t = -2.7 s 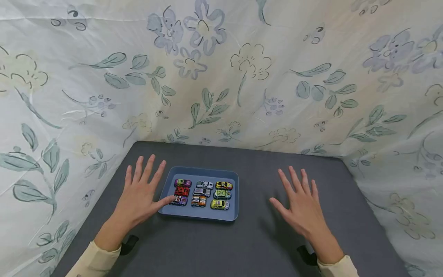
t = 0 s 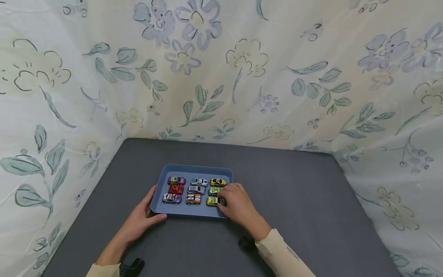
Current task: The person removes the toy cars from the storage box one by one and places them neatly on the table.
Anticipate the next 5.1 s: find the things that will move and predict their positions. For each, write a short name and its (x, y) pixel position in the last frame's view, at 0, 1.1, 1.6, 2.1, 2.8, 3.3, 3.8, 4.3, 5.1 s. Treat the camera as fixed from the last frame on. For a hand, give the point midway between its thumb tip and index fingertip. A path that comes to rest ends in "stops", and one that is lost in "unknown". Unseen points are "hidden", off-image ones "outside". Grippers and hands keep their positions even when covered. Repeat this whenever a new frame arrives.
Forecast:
lime-yellow toy car: (215, 201) (236, 196) (245, 200) (243, 206) stops
right hand: (218, 203) (241, 199) (250, 202) (249, 208) (243, 197) (234, 192) (227, 189) (222, 188) (219, 191)

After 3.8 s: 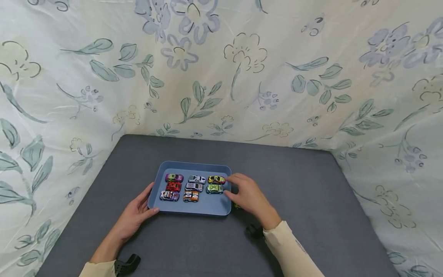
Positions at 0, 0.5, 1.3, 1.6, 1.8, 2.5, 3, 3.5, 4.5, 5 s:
green toy car: (215, 189) (215, 189) (214, 188) (214, 188) (214, 188) (222, 182) (237, 181) (244, 187) (242, 193) (240, 192)
right hand: (226, 187) (221, 187) (218, 189) (218, 190) (218, 190) (226, 185) (241, 184) (249, 189) (247, 195) (244, 186)

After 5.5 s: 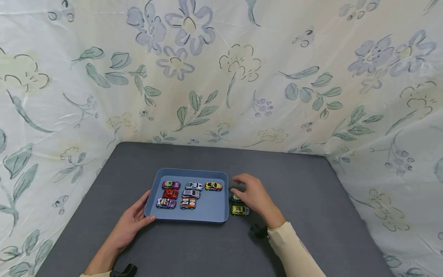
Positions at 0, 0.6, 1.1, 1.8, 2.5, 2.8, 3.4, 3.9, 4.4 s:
yellow and black toy car: (213, 186) (213, 186) (213, 186) (213, 186) (212, 186) (214, 185) (222, 181) (234, 181) (238, 187)
right hand: (233, 187) (224, 185) (220, 184) (214, 186) (213, 186) (214, 185) (223, 182) (235, 181) (241, 186)

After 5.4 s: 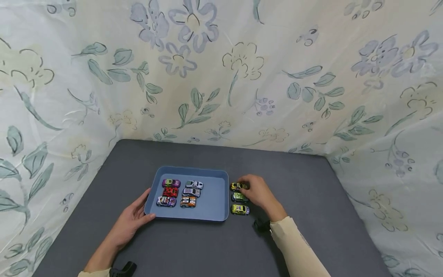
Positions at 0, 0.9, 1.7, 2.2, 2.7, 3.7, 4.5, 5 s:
right hand: (240, 188) (236, 181) (222, 185) (212, 188) (205, 191) (191, 200) (189, 203) (191, 204)

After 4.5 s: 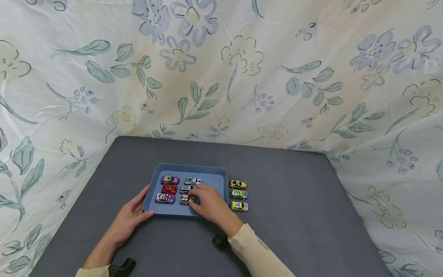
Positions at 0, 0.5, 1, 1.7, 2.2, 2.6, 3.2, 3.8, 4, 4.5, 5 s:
orange and white toy car: (187, 199) (189, 200) (196, 200) (216, 197) (238, 196) (250, 201) (256, 204) (257, 209) stops
right hand: (189, 201) (190, 201) (198, 201) (219, 199) (242, 199) (254, 203) (260, 206) stops

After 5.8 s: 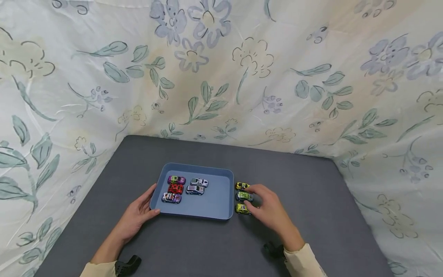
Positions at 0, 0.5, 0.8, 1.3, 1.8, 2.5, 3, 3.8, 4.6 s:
right hand: (247, 198) (233, 195) (226, 196) (220, 196) (216, 194) (208, 192) (202, 190) (198, 191) (203, 191)

